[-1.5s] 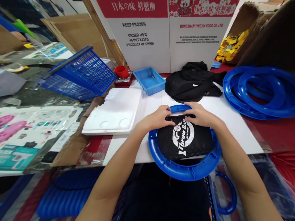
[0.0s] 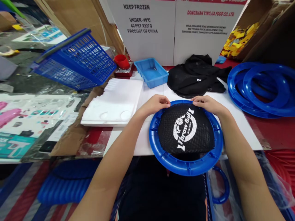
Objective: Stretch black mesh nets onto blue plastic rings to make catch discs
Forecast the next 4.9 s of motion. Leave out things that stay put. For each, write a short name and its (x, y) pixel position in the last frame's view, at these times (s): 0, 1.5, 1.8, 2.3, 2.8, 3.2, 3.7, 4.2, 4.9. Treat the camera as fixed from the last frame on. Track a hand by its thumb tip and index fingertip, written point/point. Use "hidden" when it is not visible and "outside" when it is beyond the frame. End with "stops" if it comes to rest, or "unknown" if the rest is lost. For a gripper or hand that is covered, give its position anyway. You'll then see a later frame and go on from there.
blue ring with black Throw Ball mesh net: (186, 136) (186, 142) (185, 143) (185, 142) (185, 141) (185, 141) (183, 141) (181, 142) (180, 141)
left hand: (170, 107)/(170, 106) (179, 113)/(176, 113) (176, 109)/(175, 109) (175, 108)/(174, 107) (174, 109)/(174, 107) (172, 108)/(175, 108) (171, 108)/(174, 108) (168, 108)/(172, 108) (167, 110)/(171, 111)
right hand: (192, 104)/(192, 107) (190, 117)/(191, 116) (191, 112)/(192, 112) (191, 107)/(192, 110) (191, 107)/(191, 110) (191, 107)/(190, 109) (186, 108)/(186, 110) (182, 106)/(182, 108) (182, 106)/(182, 109)

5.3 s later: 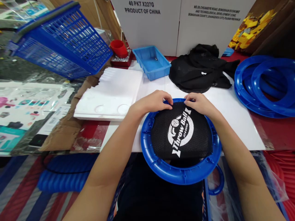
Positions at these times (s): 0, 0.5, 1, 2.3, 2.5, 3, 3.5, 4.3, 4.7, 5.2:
blue ring with black Throw Ball mesh net: (181, 139) (181, 139) (181, 140) (181, 135) (180, 134) (188, 125) (188, 129) (187, 126) (187, 128) (187, 129)
left hand: (172, 107)/(173, 106) (177, 102)/(179, 102) (175, 103)/(179, 104) (180, 104)/(183, 102) (178, 102)/(177, 102) (177, 105)/(175, 100) (176, 102)/(175, 103) (173, 93)/(174, 97) (174, 96)/(173, 98) (174, 97)/(173, 99)
right hand: (185, 102)/(185, 105) (185, 102)/(185, 105) (186, 102)/(185, 105) (188, 109)/(182, 101) (192, 108)/(190, 105) (191, 113)/(189, 101) (193, 106)/(195, 105) (198, 95)/(196, 97) (197, 97)/(196, 98) (197, 98)/(197, 100)

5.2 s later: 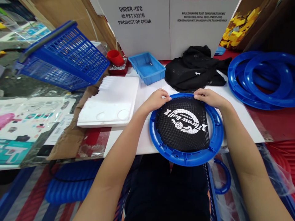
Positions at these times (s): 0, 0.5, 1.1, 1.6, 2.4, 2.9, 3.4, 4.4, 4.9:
blue ring with black Throw Ball mesh net: (186, 128) (186, 128) (186, 132) (185, 136) (179, 141) (179, 140) (179, 140) (190, 121) (184, 143)
left hand: (170, 98)/(170, 100) (173, 99)/(174, 99) (180, 105)/(179, 105) (176, 102)/(176, 104) (176, 103)/(176, 103) (175, 102)/(175, 104) (178, 104)/(178, 106) (167, 104)/(161, 110) (180, 114)/(179, 110)
right hand: (193, 97)/(193, 99) (193, 94)/(193, 97) (186, 106)/(185, 105) (185, 102)/(184, 103) (185, 104)/(185, 107) (180, 104)/(181, 107) (180, 103)/(182, 106) (193, 102)/(197, 104) (183, 115)/(190, 114)

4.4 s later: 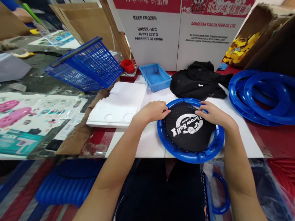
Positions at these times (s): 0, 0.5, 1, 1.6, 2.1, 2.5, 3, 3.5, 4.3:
blue ring with black Throw Ball mesh net: (190, 130) (183, 151) (184, 147) (183, 140) (184, 140) (183, 138) (183, 144) (182, 145) (185, 144)
left hand: (170, 111)/(164, 116) (181, 121)/(181, 118) (176, 122)/(173, 121) (176, 111)/(173, 112) (175, 109)/(173, 111) (174, 109)/(172, 111) (172, 111)/(173, 114) (181, 120)/(181, 117) (179, 108)/(181, 107)
right hand: (195, 111)/(199, 114) (184, 123)/(191, 123) (191, 119)/(195, 120) (193, 110)/(193, 111) (194, 109)/(193, 110) (193, 109)/(191, 111) (193, 111)/(192, 114) (188, 121)/(183, 115) (190, 110)/(190, 111)

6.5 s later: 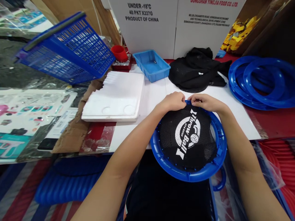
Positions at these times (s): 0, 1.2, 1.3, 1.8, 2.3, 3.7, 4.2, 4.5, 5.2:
blue ring with black Throw Ball mesh net: (189, 139) (187, 139) (187, 139) (193, 141) (191, 130) (182, 129) stops
left hand: (183, 105)/(183, 106) (183, 105)/(183, 105) (184, 105)/(184, 106) (182, 103)/(182, 105) (175, 103)/(174, 99) (179, 107)/(177, 107) (179, 99)/(177, 100) (178, 97)/(177, 99) (175, 97)/(176, 96)
right hand: (191, 105)/(194, 106) (186, 105)/(185, 107) (186, 104)/(185, 107) (186, 102)/(187, 105) (195, 102)/(198, 104) (191, 101)/(189, 103) (191, 98)/(189, 101) stops

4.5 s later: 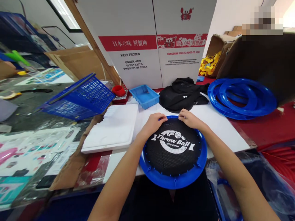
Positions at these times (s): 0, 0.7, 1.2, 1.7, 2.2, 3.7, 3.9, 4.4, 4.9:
left hand: (167, 119)/(167, 121) (165, 119)/(166, 118) (168, 128)/(167, 126) (163, 120)/(164, 121) (164, 119)/(165, 120) (170, 127)/(173, 125) (170, 127)/(171, 125) (169, 120)/(169, 121) (168, 120)/(169, 120)
right hand: (179, 117)/(180, 120) (179, 117)/(179, 120) (180, 118)/(179, 120) (180, 118)/(180, 120) (180, 118)/(179, 120) (175, 127)/(172, 127) (174, 127)/(173, 128) (175, 121)/(175, 122) (176, 121)/(175, 122)

